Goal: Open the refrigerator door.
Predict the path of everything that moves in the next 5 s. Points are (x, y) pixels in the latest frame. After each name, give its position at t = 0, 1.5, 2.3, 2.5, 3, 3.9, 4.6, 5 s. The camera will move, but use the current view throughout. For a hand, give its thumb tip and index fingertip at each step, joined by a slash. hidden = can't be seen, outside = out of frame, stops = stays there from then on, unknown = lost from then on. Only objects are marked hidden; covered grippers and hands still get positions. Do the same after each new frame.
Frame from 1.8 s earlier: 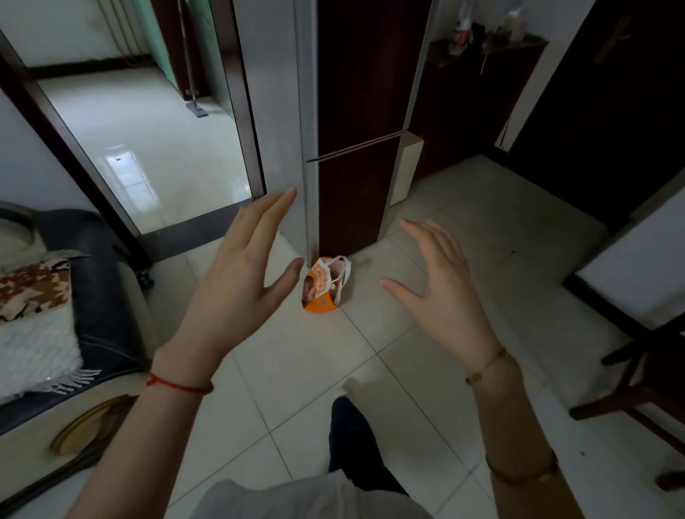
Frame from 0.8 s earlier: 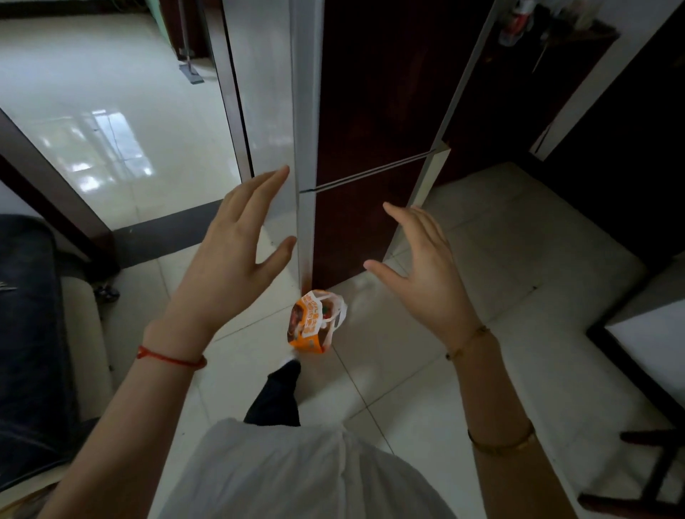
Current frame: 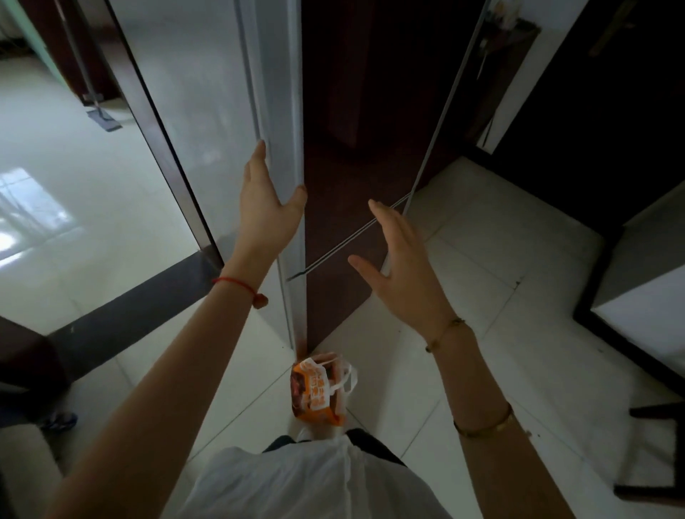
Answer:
dark red upper refrigerator door: (375, 118) (379, 90) (453, 121) (488, 137) (550, 138) (603, 96) (587, 78) (587, 50)
left hand: (302, 185)/(260, 140) (281, 153)/(262, 129) (405, 213)/(423, 208) (426, 198)/(443, 186) (512, 211)/(546, 177) (664, 181)/outside (683, 150)/outside outside
right hand: (350, 254)/(372, 202) (327, 199)/(344, 158) (418, 220)/(465, 194) (471, 223)/(507, 204) (577, 234)/(623, 214) outside outside outside

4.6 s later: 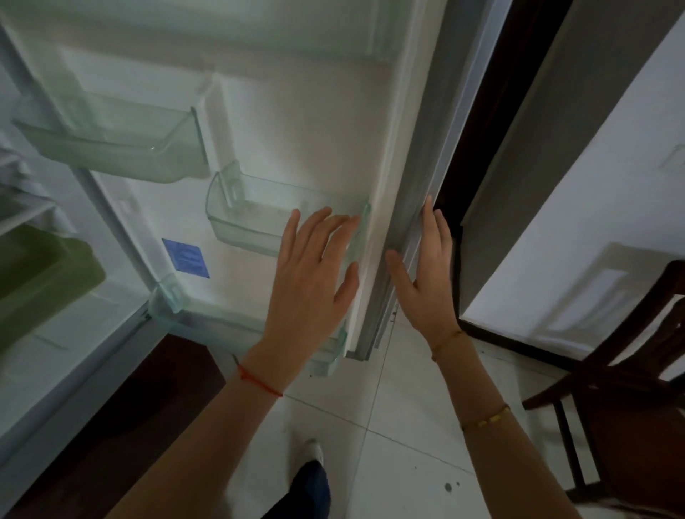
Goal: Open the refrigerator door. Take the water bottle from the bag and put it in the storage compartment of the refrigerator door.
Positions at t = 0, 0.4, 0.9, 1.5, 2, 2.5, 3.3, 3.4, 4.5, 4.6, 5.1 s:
dark red upper refrigerator door: (252, 171) (258, 127) (257, 114) (246, 106) (241, 105) (253, 122) (273, 165) stops
left hand: (349, 258)/(349, 219) (368, 207)/(370, 181) (369, 178)/(374, 153) (368, 148)/(360, 120) (365, 148)/(360, 119) (361, 168)/(352, 131) (268, 354)/(237, 326) (239, 403)/(203, 374) outside outside outside
right hand: (393, 247)/(430, 205) (397, 193)/(430, 159) (387, 158)/(404, 128) (372, 121)/(374, 96) (368, 121)/(370, 90) (371, 148)/(370, 118) (297, 317)/(283, 296) (274, 351)/(259, 329) outside outside outside

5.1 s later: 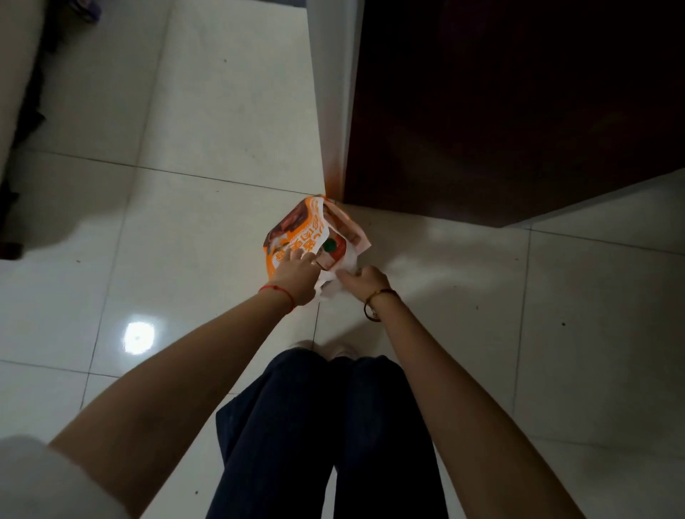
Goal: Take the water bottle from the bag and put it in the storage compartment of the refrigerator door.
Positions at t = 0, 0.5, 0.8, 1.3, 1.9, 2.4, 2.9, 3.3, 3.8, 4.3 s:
orange and white bag: (317, 243) (311, 247) (315, 247) (357, 317) hidden hidden hidden hidden hidden hidden
green-capped water bottle: (330, 249) (330, 249) (330, 249) (330, 249) (330, 249) (330, 249) (330, 249) (330, 249) outside outside
left hand: (312, 286)/(318, 272) (337, 269)/(337, 265) (316, 241)/(310, 244) (315, 236)/(324, 251) unknown
right hand: (336, 269)/(345, 283) (335, 258)/(340, 262) (351, 268)/(343, 283) (429, 315)/(421, 328) unknown

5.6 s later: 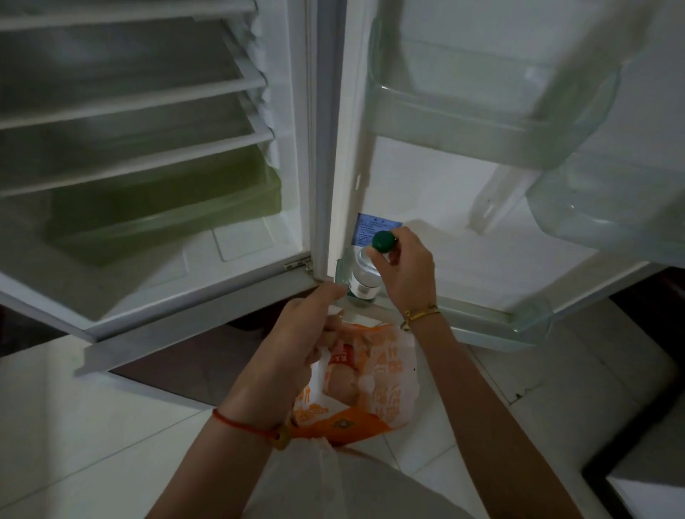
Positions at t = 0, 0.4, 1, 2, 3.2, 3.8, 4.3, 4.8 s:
orange and white bag: (353, 382) (355, 382) (348, 399) (362, 393) (339, 410) (327, 432) (355, 437) (420, 412)
white-capped water bottle: (366, 382) (366, 382) (360, 362) (416, 269) (406, 276) stops
red-capped water bottle with blue picture label: hidden hidden hidden hidden hidden (350, 369) (469, 336) (477, 289)
left hand: (346, 289)/(337, 310) (349, 285)/(346, 309) (336, 285)/(328, 308) (355, 290)/(351, 314) (339, 299)/(335, 329) (334, 316)/(327, 345) (378, 322)/(374, 339) (397, 314)/(401, 329)
right hand: (369, 248)/(384, 245) (373, 281)/(392, 294) (348, 366)/(354, 368) (427, 249)/(434, 235) (342, 419)/(348, 425) (338, 372)/(353, 362) (487, 284)/(517, 288) (473, 241)/(490, 242)

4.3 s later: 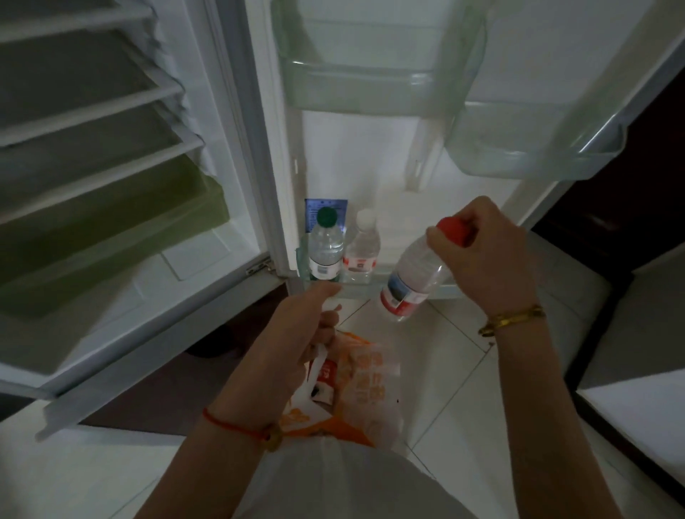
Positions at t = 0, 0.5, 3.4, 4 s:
orange and white bag: (345, 392) (398, 357) (427, 351) (429, 354)
red-capped water bottle with blue picture label: (420, 270) (407, 238) (400, 245) (400, 245)
red-capped water bottle with red and white label: (323, 383) (323, 383) (374, 347) (422, 318)
left hand: (342, 284)/(342, 301) (358, 275)/(366, 290) (390, 258)/(398, 273) (389, 261)/(396, 275)
right hand: (428, 228)/(453, 225) (410, 197)/(425, 195) (358, 390)/(358, 367) (421, 310)/(433, 301)

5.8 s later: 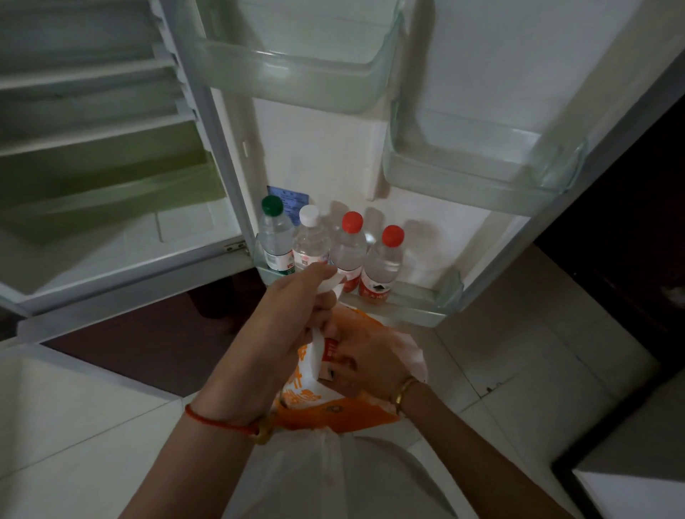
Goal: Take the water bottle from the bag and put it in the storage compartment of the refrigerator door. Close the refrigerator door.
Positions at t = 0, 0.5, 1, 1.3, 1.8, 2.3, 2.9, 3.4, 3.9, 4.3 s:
orange and white bag: (340, 380) (350, 402) (349, 397) (336, 367) (357, 369) (350, 369) (237, 373) (137, 431) (111, 466) (111, 466)
red-capped water bottle with red and white label: (330, 355) (336, 355) (343, 355) (396, 304) (428, 267) (423, 269) stops
left hand: (339, 266)/(335, 281) (358, 269)/(354, 290) (334, 256)/(340, 267) (330, 268)/(337, 285) (337, 288)/(343, 294) (306, 304)/(319, 316) (183, 340)/(196, 347) (117, 369)/(130, 379) (207, 252)/(216, 240) (346, 182)/(357, 166)

